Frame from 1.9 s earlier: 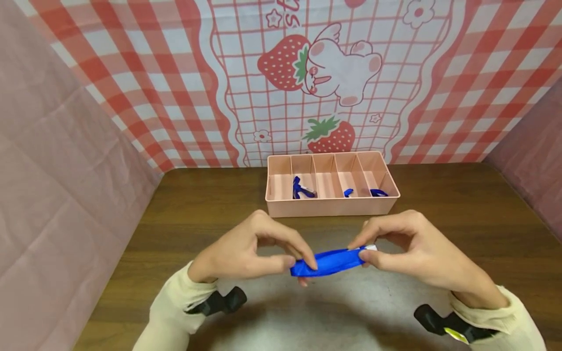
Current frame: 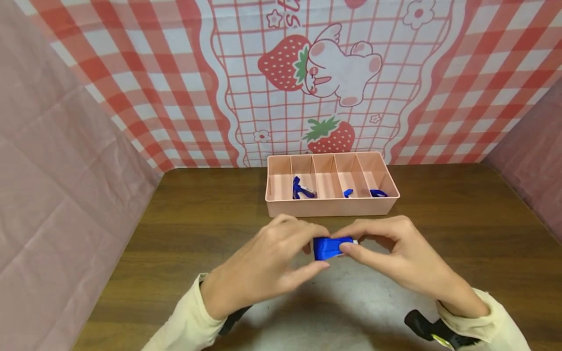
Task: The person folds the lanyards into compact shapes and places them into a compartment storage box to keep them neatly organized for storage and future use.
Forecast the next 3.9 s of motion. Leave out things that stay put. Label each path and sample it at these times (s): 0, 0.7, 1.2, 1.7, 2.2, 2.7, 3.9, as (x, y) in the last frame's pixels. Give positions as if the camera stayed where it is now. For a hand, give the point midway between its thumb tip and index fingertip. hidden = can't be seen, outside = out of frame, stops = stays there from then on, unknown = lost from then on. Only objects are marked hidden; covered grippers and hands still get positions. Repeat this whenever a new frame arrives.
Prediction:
blue lanyard with white clip: (333, 248) (333, 254) (335, 260) (325, 264) (317, 256) (288, 189) (279, 188)
left hand: (334, 251) (331, 257) (330, 267) (319, 268) (307, 253) (281, 211) (282, 216)
right hand: (344, 243) (347, 250) (351, 259) (347, 273) (338, 260) (304, 192) (296, 190)

